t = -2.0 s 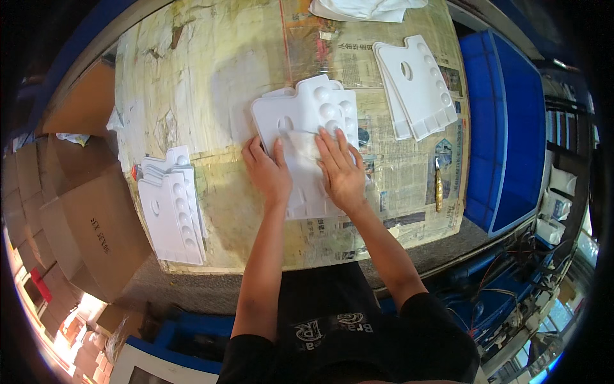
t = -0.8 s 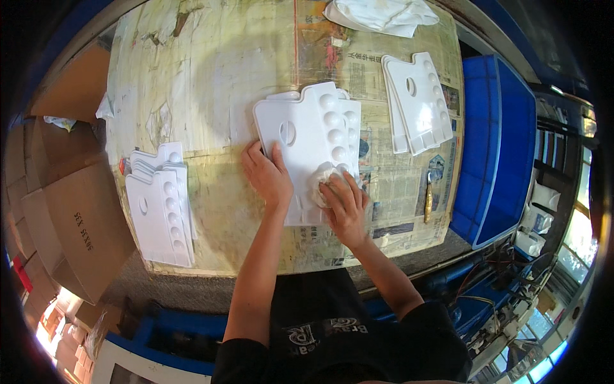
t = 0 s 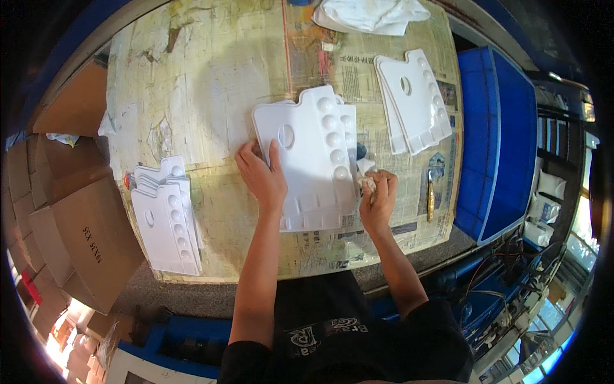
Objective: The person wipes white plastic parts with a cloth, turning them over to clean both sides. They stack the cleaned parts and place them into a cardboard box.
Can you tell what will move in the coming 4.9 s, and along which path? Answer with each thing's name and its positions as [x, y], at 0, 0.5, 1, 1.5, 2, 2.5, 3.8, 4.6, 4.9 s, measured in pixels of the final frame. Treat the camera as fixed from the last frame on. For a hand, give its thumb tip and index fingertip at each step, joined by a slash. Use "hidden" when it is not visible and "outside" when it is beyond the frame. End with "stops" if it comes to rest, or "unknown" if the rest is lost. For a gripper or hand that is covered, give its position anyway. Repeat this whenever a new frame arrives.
white plastic paint palette: [305, 154] [308, 153] [241, 175] [166, 225] [184, 245] [220, 239] [229, 233] [192, 246] [227, 265]
small off-white wiping cloth: [366, 179] [363, 173] [371, 193] [380, 181] [249, 237] [204, 261] [224, 291] [238, 268] [237, 209]
left hand: [276, 144]/[255, 142] [282, 132]/[254, 125] [209, 168]/[177, 169] [140, 228]/[132, 222] [185, 209]/[200, 204] [239, 212]/[266, 227] [235, 209]/[245, 208] [193, 199]/[211, 176] [202, 224]/[216, 200]
right hand: [364, 184]/[365, 174] [361, 180]/[368, 170] [357, 183]/[362, 184] [365, 173]/[364, 176] [247, 241]/[238, 228] [208, 269]/[178, 263] [222, 314]/[206, 303] [234, 287]/[222, 286] [250, 212]/[232, 203]

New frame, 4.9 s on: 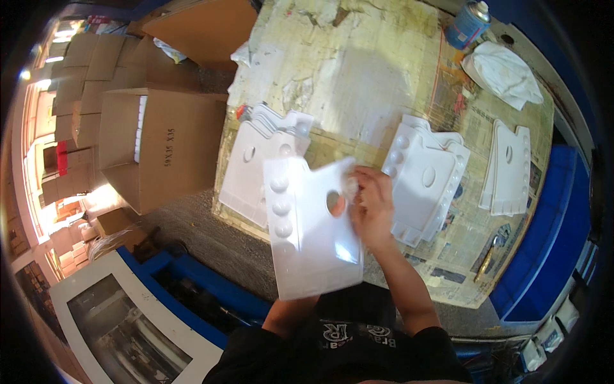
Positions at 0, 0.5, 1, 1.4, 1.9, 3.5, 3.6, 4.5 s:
white plastic paint palette: [313, 228] [257, 171] [260, 176] stops
small off-white wiping cloth: [352, 185] [427, 215] [443, 179] [459, 165] [418, 144] [425, 229] [423, 230] [414, 156]
left hand: [313, 181]/[332, 168] [238, 164]/[234, 144] [399, 175]/[377, 144] [397, 175]/[380, 150] [395, 174]/[377, 149] [398, 169]/[376, 146] [398, 169]/[377, 145] [392, 169]/[381, 145]
right hand: [359, 193]/[353, 177] [427, 212]/[426, 203] [444, 177]/[452, 169] [452, 167]/[460, 163] [411, 145]/[413, 125] [412, 210]/[434, 193] [406, 209]/[429, 191] [399, 157]/[404, 134]

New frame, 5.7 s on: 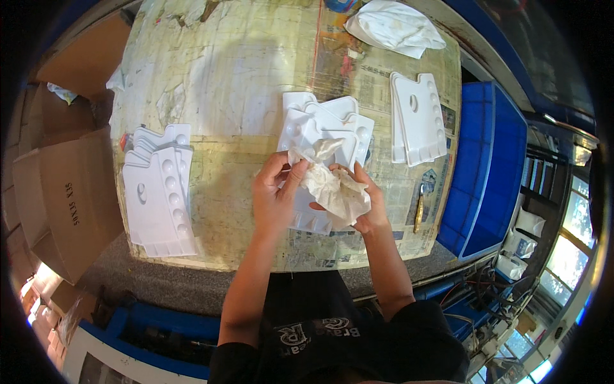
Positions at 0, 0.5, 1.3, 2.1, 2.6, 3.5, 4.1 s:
small off-white wiping cloth: [332, 184] [320, 181] [298, 185] [342, 177] [321, 176] [321, 209] [315, 206]
left hand: [307, 167]/[304, 161] [300, 162]/[289, 159] [255, 177]/[266, 171] [305, 204]/[305, 180] [299, 200]/[289, 188] [254, 174]/[273, 183] [300, 196]/[291, 190]
right hand: [358, 164]/[329, 165] [342, 179]/[333, 166] [353, 177]/[355, 166] [367, 197]/[347, 176] [356, 183]/[343, 173] [335, 204]/[324, 198] [333, 207]/[326, 200]

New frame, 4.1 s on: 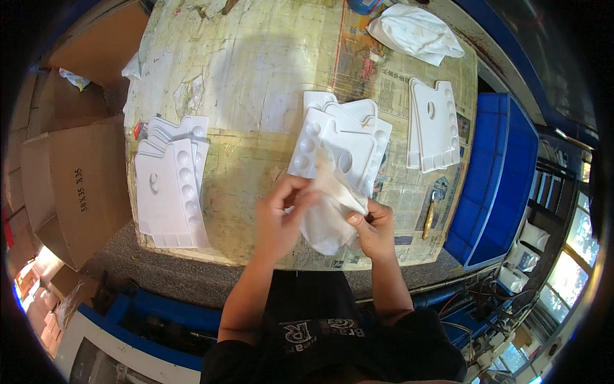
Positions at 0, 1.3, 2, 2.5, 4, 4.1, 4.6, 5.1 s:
small off-white wiping cloth: [331, 206] [325, 202] [359, 205] [355, 115] outside outside [335, 131] [360, 187]
left hand: [317, 195]/[308, 189] [268, 183]/[271, 179] [358, 205]/[351, 192] [327, 132]/[341, 108] [308, 160]/[295, 157] [309, 160]/[295, 159] [304, 159]/[294, 161] [300, 158]/[291, 160]
right hand: [349, 209]/[342, 201] [358, 206]/[352, 200] [389, 176]/[374, 166] [342, 129]/[357, 89] outside outside [339, 155]/[326, 131] [355, 202]/[342, 188]

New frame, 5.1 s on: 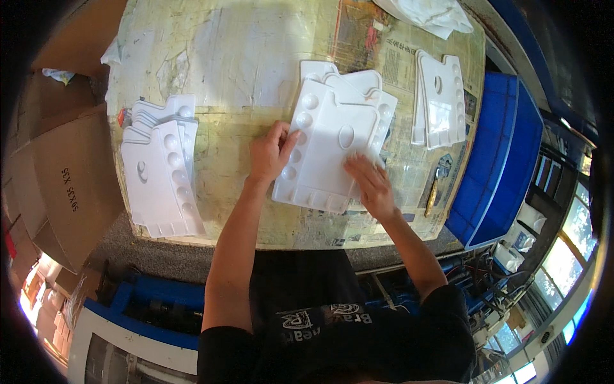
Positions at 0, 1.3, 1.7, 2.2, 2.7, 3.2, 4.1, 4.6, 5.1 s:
white plastic paint palette: [325, 151] [312, 139] [311, 136] [312, 136] [319, 137] [326, 138] stops
small off-white wiping cloth: [363, 163] [334, 187] [297, 187] [353, 192] [363, 188] [346, 192] [377, 214] [377, 221] [357, 232]
left hand: [298, 133]/[287, 135] [283, 124]/[275, 124] [278, 123]/[271, 123] [281, 126]/[271, 120] [325, 138]/[325, 113] [330, 138]/[282, 107] stops
right hand: [357, 178]/[343, 165] [328, 204]/[315, 193] [292, 209]/[281, 190] [339, 207]/[334, 194] [344, 205]/[337, 202] [347, 198]/[347, 184] [386, 207]/[389, 182] [387, 216]/[380, 193] [360, 227]/[351, 224]

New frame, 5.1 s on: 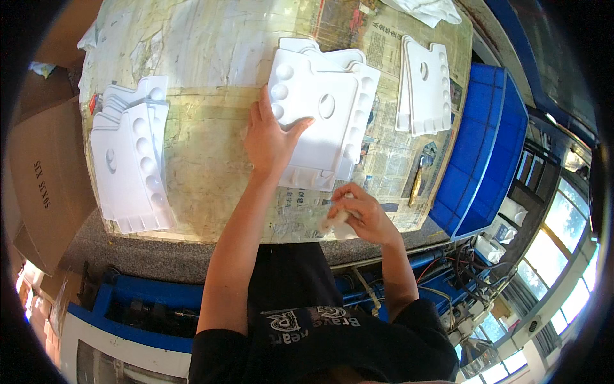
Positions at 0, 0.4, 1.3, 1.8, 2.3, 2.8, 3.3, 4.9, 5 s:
small off-white wiping cloth: [340, 222] [317, 184] [336, 163] [348, 170] [340, 182] [353, 159] [349, 158] [336, 76] [346, 76]
left hand: [314, 122]/[263, 87] [314, 122]/[263, 88] [313, 122]/[263, 87] [313, 122]/[263, 87] [315, 122]/[268, 86] [317, 121]/[269, 87] [315, 121]/[267, 88] [304, 118]/[253, 88] [301, 120]/[252, 91]
right hand: [342, 216]/[333, 213] [324, 183]/[315, 173] [341, 188]/[337, 177] [337, 187]/[330, 178] [338, 193]/[333, 184] [354, 176]/[344, 168] [337, 183]/[333, 175] [345, 84]/[351, 73] [359, 89]/[361, 80]

